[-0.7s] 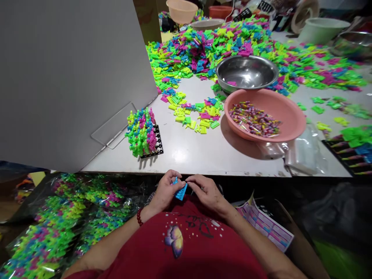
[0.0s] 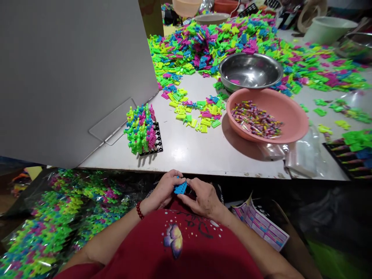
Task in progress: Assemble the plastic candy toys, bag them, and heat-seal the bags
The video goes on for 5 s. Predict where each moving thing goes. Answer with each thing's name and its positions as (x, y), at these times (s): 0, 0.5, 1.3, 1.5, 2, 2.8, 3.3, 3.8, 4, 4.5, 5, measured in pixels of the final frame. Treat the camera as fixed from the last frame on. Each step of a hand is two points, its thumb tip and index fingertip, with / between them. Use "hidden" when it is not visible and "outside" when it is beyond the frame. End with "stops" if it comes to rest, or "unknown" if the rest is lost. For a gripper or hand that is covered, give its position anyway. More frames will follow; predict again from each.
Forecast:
blue plastic toy: (181, 188) (184, 156) (180, 150) stops
yellow plastic toy: hidden hidden hidden hidden (201, 130) (197, 165) (197, 166) (196, 166) (196, 168) (197, 167) (196, 163)
left hand: (187, 180)/(182, 178) (183, 152)/(180, 153) (201, 127)/(199, 126) (202, 127)/(201, 124) (202, 136)/(202, 128) (205, 162)/(196, 155) (203, 163)/(195, 157) (202, 162)/(193, 155) (202, 165)/(195, 160) (201, 162)/(193, 156) (202, 158)/(194, 154)
right hand: (181, 195)/(185, 189) (198, 164)/(199, 153) (249, 127)/(253, 127) (248, 129)/(251, 128) (257, 113)/(256, 111) (210, 158)/(201, 159) (207, 162)/(202, 159) (198, 171)/(200, 162) (193, 179)/(200, 165) (196, 176)/(200, 164) (197, 174)/(196, 173)

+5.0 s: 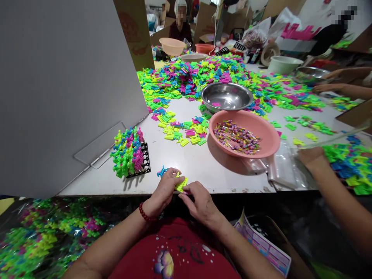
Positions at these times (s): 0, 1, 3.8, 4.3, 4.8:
yellow plastic toy: (181, 184) (184, 187) (180, 166) stops
yellow plastic toy: hidden hidden (184, 142) (187, 167) (187, 174)
small candy tube: hidden (193, 182) (188, 175) stops
small candy tube: hidden hidden (218, 157) (202, 171) (194, 177)
left hand: (187, 178)/(180, 173) (190, 181)/(182, 178) (187, 144)/(184, 139) (189, 168)/(184, 161) (184, 172)/(188, 174)
right hand: (183, 194)/(182, 194) (193, 183)/(188, 181) (219, 156)/(213, 151) (203, 172)/(198, 168) (193, 179)/(191, 173)

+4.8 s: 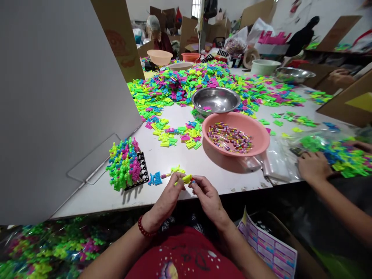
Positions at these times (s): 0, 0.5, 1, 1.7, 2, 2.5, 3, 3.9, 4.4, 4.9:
yellow plastic toy: (186, 180) (185, 187) (183, 192) (185, 199) (185, 201) (185, 200) (182, 194) (172, 194) (148, 148) (141, 148)
small candy tube: (192, 182) (193, 187) (195, 188) (193, 191) (193, 192) (193, 192) (191, 192) hidden hidden hidden
left hand: (183, 178)/(187, 180) (188, 186)/(183, 177) (188, 189)/(183, 184) (192, 193)/(186, 190) (192, 195)/(186, 192) (192, 195)/(187, 191) (189, 189)/(183, 187) (168, 182)/(170, 183) (126, 149)/(131, 143) (129, 151)/(135, 143)
right hand: (192, 184)/(189, 178) (194, 189)/(189, 182) (198, 188)/(192, 184) (195, 193)/(190, 189) (194, 192)/(189, 190) (194, 192)/(189, 191) (187, 198)/(184, 190) (180, 193)/(179, 196) (142, 156)/(142, 155) (142, 156)/(139, 158)

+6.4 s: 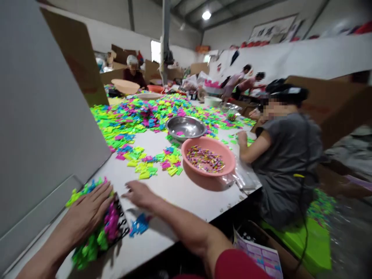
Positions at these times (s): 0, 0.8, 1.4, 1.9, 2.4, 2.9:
blue plastic toy: (139, 226) (139, 226) (139, 226) (139, 226) (139, 226) (134, 205)
yellow plastic toy: (164, 204) (150, 193) (119, 196) (121, 195) hidden hidden
small candy tube: (153, 217) (153, 217) (153, 217) (153, 217) (153, 217) (145, 205)
right hand: (129, 195)/(127, 193) (152, 202)/(150, 199) (121, 203)/(119, 205) (124, 204)/(120, 203) (139, 211)/(138, 205) (144, 209)/(143, 210)

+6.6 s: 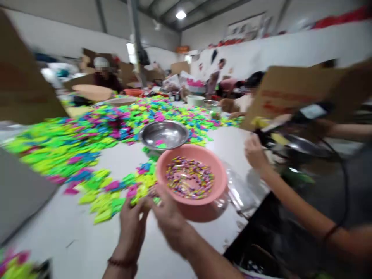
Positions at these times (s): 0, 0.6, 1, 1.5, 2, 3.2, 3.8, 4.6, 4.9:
yellow plastic toy: (139, 198) (135, 200) (138, 202) (136, 207) (134, 204) (137, 213) (133, 213) (136, 206) (136, 207)
small candy tube: hidden (150, 196) (151, 202) (149, 199) (145, 197) (144, 202) (142, 205) hidden hidden
left hand: (148, 199)/(141, 196) (139, 205)/(133, 197) (129, 194)/(142, 201) (139, 205)/(136, 200) (140, 207)/(135, 203) (140, 203)/(138, 201) (137, 202)/(133, 201) (138, 201)/(136, 198) (139, 201)/(138, 198)
right hand: (144, 202)/(146, 202) (150, 199)/(146, 195) (150, 205)/(146, 206) (148, 198)/(147, 199) (145, 203)/(142, 201) (146, 203)/(143, 201) (143, 207)/(140, 205) (191, 175)/(191, 179) (195, 177)/(192, 178)

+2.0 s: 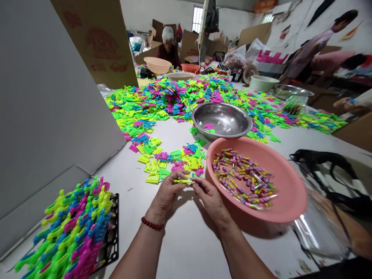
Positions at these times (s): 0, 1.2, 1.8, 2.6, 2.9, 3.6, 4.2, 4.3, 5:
yellow plastic toy: (183, 181) (184, 191) (181, 189) (183, 183) (184, 185) (185, 195) (185, 194) (185, 194) (180, 197)
small candy tube: (194, 179) (191, 183) (191, 186) hidden hidden hidden hidden hidden hidden
small candy tube: hidden hidden hidden hidden hidden (197, 191) (195, 190) (195, 189) (189, 192)
right hand: (193, 186)/(189, 181) (194, 186)/(190, 181) (192, 189)/(188, 185) (246, 175)/(244, 180) (249, 179)/(244, 179) (199, 187)/(195, 189) (198, 185)/(193, 191) (197, 186)/(193, 189) (191, 192)/(184, 191)

